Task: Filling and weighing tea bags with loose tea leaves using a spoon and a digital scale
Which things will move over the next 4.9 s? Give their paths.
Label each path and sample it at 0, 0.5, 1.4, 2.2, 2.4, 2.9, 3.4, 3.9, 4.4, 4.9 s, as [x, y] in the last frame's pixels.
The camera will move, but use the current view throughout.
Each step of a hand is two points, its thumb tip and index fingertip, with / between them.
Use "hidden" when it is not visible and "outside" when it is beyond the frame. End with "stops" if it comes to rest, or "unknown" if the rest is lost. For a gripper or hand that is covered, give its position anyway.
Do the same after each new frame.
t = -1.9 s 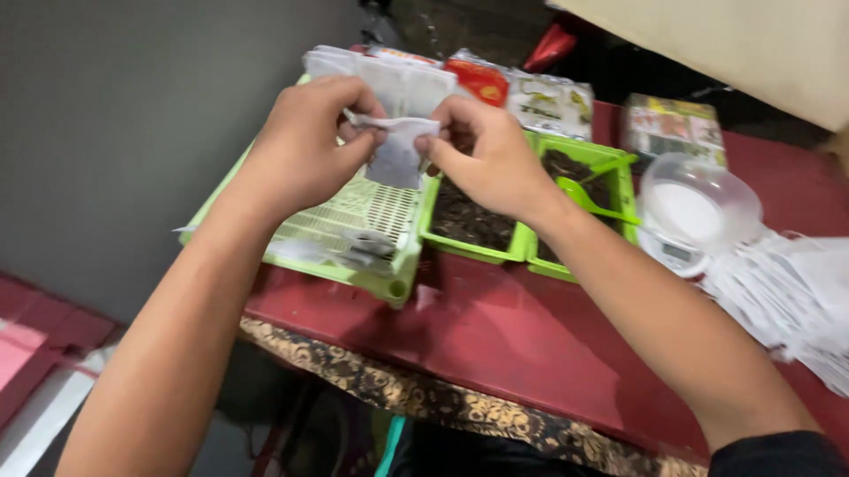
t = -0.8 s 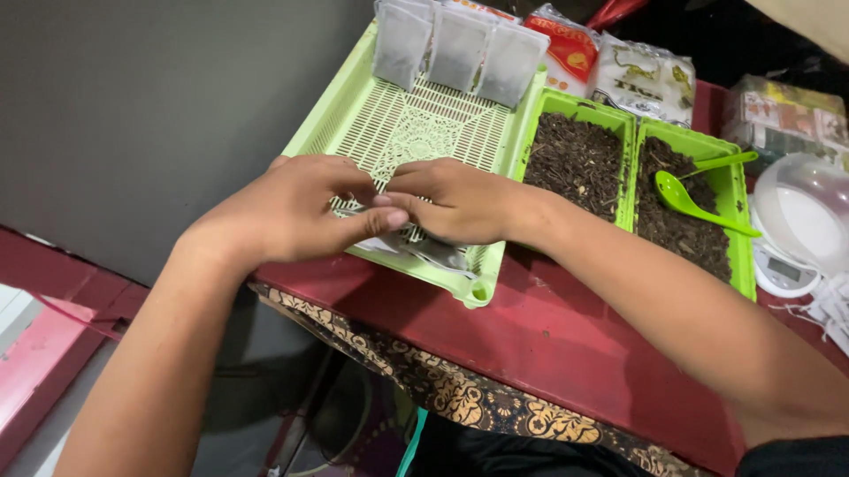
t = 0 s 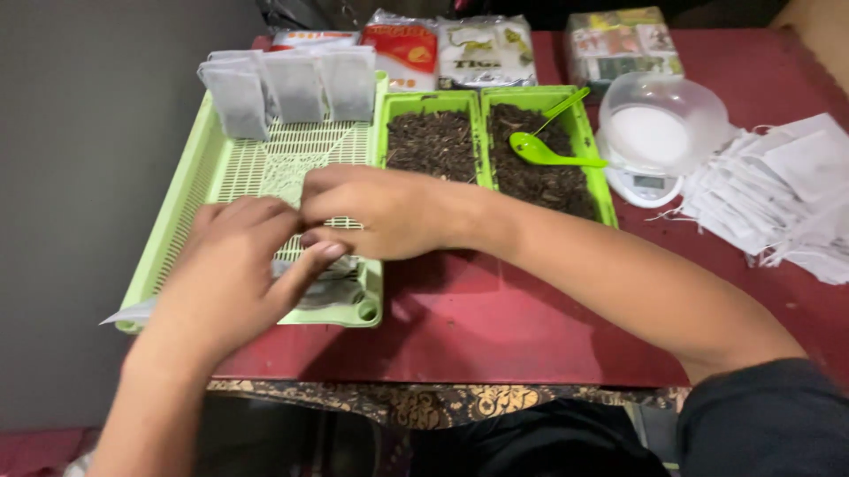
white drawstring tea bag: hidden hidden outside outside outside [680, 140] [600, 154] [624, 64] [584, 130] [560, 144]
left hand: [336, 254]/[298, 255] [678, 163]/[616, 145] [844, 163]/[810, 161] outside/[836, 96] [814, 161]/[778, 151] [662, 164]/[645, 177] [628, 169]/[586, 169] [648, 94]/[625, 79] [586, 151]/[580, 142] [570, 136]/[553, 160]
right hand: [308, 241]/[325, 244] [648, 130]/[649, 142] [835, 182]/[847, 137] outside [836, 157]/outside [750, 152]/[774, 108] [612, 186]/[625, 153] [640, 56]/[658, 44] [597, 122]/[588, 118] [579, 146]/[562, 133]

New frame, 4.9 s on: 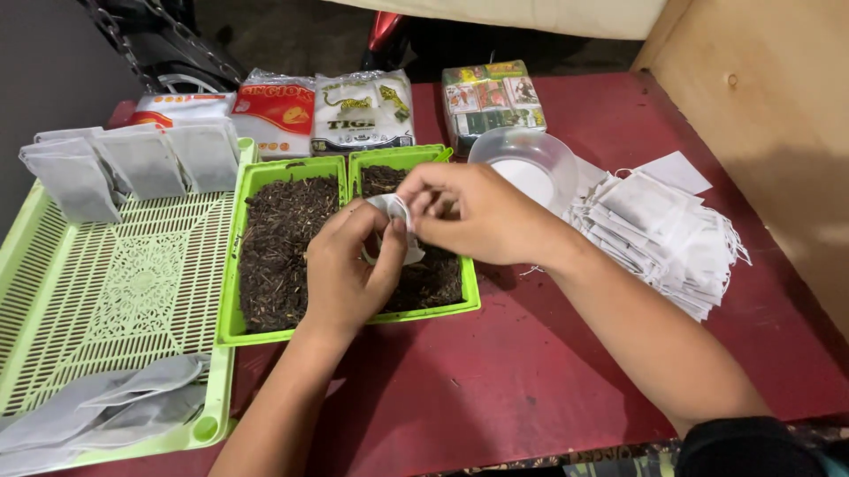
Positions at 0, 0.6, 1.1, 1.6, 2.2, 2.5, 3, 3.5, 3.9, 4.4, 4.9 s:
white drawstring tea bag: [393, 227] [394, 218] [406, 222] [396, 224] [405, 234] [406, 234] [408, 234] [404, 231] [402, 228] [366, 207] [358, 206]
left hand: [398, 220]/[387, 243] [401, 224]/[390, 246] [397, 225]/[388, 252] [443, 259]/[388, 174] [407, 258]/[401, 186] [414, 254]/[405, 192] [417, 257]/[401, 191] [417, 255]/[401, 192] [410, 249]/[394, 196] [382, 220]/[353, 184] [378, 220]/[344, 186]
right hand: [413, 226]/[397, 213] [414, 230]/[394, 206] [407, 243]/[429, 219] [428, 216]/[422, 213] [414, 227]/[404, 232] [408, 227]/[408, 230] [418, 243]/[395, 230] [413, 237]/[407, 240] [412, 231]/[399, 228] [446, 229]/[442, 206] [453, 221]/[453, 205]

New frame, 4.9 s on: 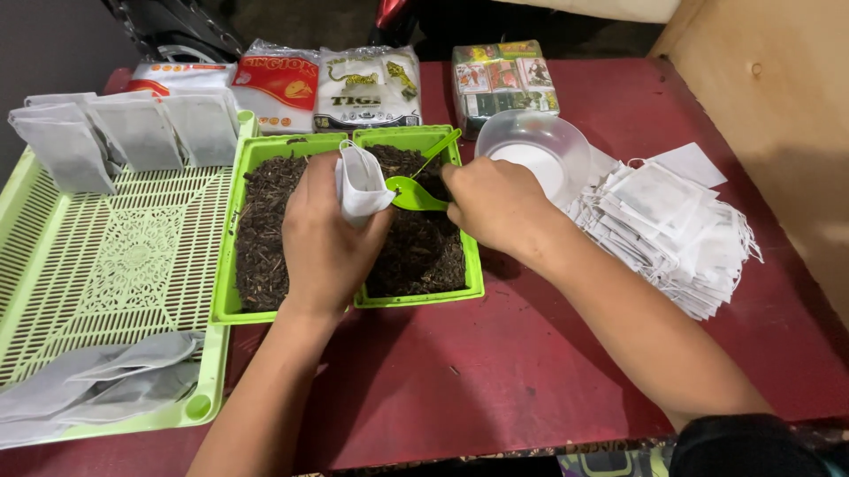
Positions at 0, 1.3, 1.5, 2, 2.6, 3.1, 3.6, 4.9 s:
white drawstring tea bag: [362, 186] [400, 203] [393, 202] [388, 201] [384, 199] [377, 197] [356, 185] [376, 198]
green plastic measuring spoon: [426, 200] [441, 169] [436, 189] [432, 211] [436, 217] [430, 212] [435, 206] [446, 182]
left hand: [383, 202]/[348, 164] [418, 221]/[383, 185] [417, 209]/[380, 183] [415, 211]/[376, 184] [413, 206]/[378, 181] [407, 204]/[373, 179] [376, 199]/[347, 168] [394, 221]/[368, 188]
right hand: [460, 206]/[461, 190] [466, 199]/[461, 201] [469, 228]/[471, 229] [447, 230]/[465, 227] [443, 210]/[441, 225] [445, 226]/[433, 216] [451, 192]/[450, 189] [475, 149]/[490, 148]

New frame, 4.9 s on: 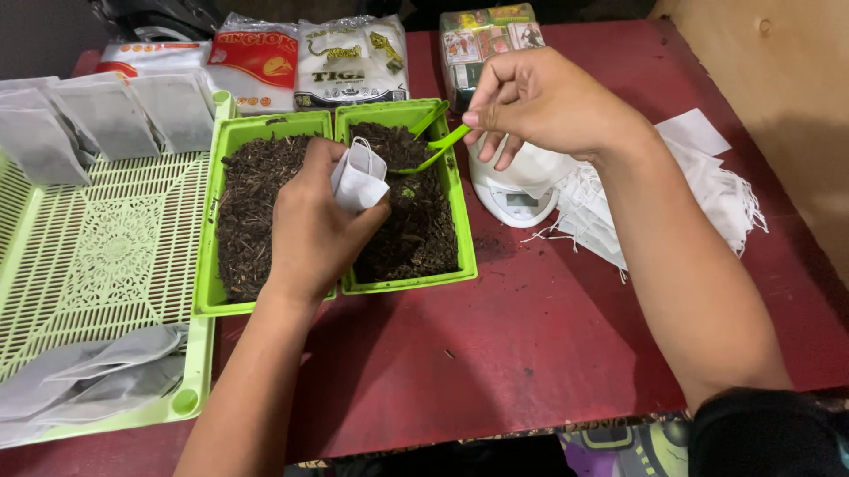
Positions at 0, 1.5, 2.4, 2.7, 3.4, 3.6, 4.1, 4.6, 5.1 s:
white drawstring tea bag: [358, 178] [358, 180] [377, 197] [379, 198] [358, 205] [354, 202] [361, 207] [346, 186] [346, 182]
green plastic measuring spoon: [432, 158] [436, 144] [422, 171] [408, 175] [378, 198] [376, 202] [377, 191] [352, 179] [372, 154]
left hand: [379, 201]/[349, 167] [374, 208]/[344, 168] [384, 224]/[372, 181] [384, 224]/[372, 182] [374, 209]/[359, 196] [372, 199]/[353, 199] [387, 195]/[363, 204] [379, 185]/[343, 181] [374, 185]/[334, 164]
right hand: [462, 120]/[477, 119] [477, 98]/[495, 101] [442, 145]/[455, 139] [424, 156]/[433, 150] [375, 208]/[368, 202] [375, 215]/[351, 191] [370, 203]/[351, 195] [378, 185]/[354, 172] [400, 146]/[385, 134]

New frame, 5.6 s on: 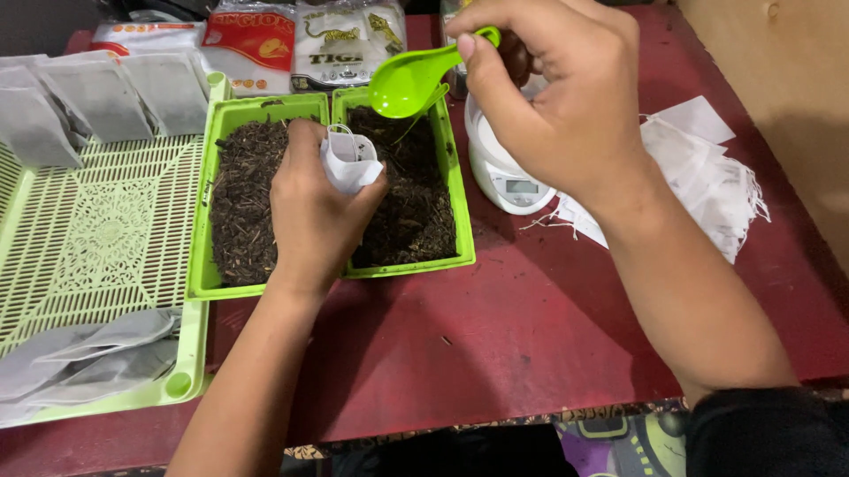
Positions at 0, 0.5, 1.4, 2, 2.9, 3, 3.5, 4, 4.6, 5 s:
white drawstring tea bag: [350, 160] [352, 162] [358, 161] [358, 166] [374, 173] [374, 173] [376, 176] [372, 177] [351, 169] [352, 166]
green plastic measuring spoon: [431, 68] [416, 112] [422, 135] [412, 158] [444, 112] [446, 110] [431, 128] [393, 159] [376, 150] [416, 95]
left hand: [378, 173]/[332, 149] [380, 175]/[326, 149] [386, 177]/[332, 142] [388, 181]/[339, 148] [396, 199]/[359, 149] [398, 198]/[359, 150] [401, 205]/[366, 151] [402, 196]/[365, 161] [376, 178]/[349, 162] [385, 169]/[342, 162]
right hand: [469, 34]/[451, 35] [430, 108]/[432, 107] [434, 130]/[428, 130] [432, 126]/[424, 141] [489, 59]/[475, 69] [493, 53]/[480, 63] [466, 74]/[453, 86] [384, 163]/[392, 168] [414, 156]/[434, 183] [452, 108]/[463, 108]

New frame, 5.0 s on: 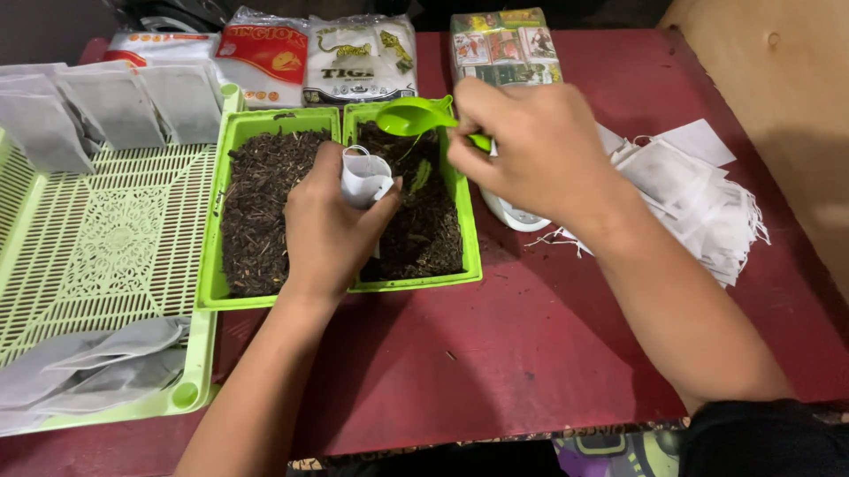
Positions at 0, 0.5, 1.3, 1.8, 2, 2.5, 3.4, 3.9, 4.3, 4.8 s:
white drawstring tea bag: [365, 180] [368, 181] [396, 158] [407, 163] [403, 160] [396, 160] [377, 190] [365, 199] [352, 186] [334, 168]
green plastic measuring spoon: [432, 115] [425, 174] [420, 189] [416, 200] [414, 206] hidden hidden hidden [415, 162] [429, 177]
left hand: [397, 184]/[355, 177] [406, 188]/[347, 167] [417, 188]/[355, 161] [386, 164]/[376, 185] [384, 167]/[374, 174] [401, 175]/[399, 138] [424, 206]/[410, 176] [409, 197]/[386, 179] [396, 189]/[370, 176] [362, 167]/[335, 157]
right hand: [466, 129]/[478, 130] [426, 206]/[447, 190] [412, 137]/[428, 146] [426, 124]/[438, 122] [421, 155]/[420, 151] [409, 158]/[398, 144] [424, 175]/[412, 158] [422, 206]/[407, 210] [417, 171]/[415, 154] [429, 149]/[431, 154]

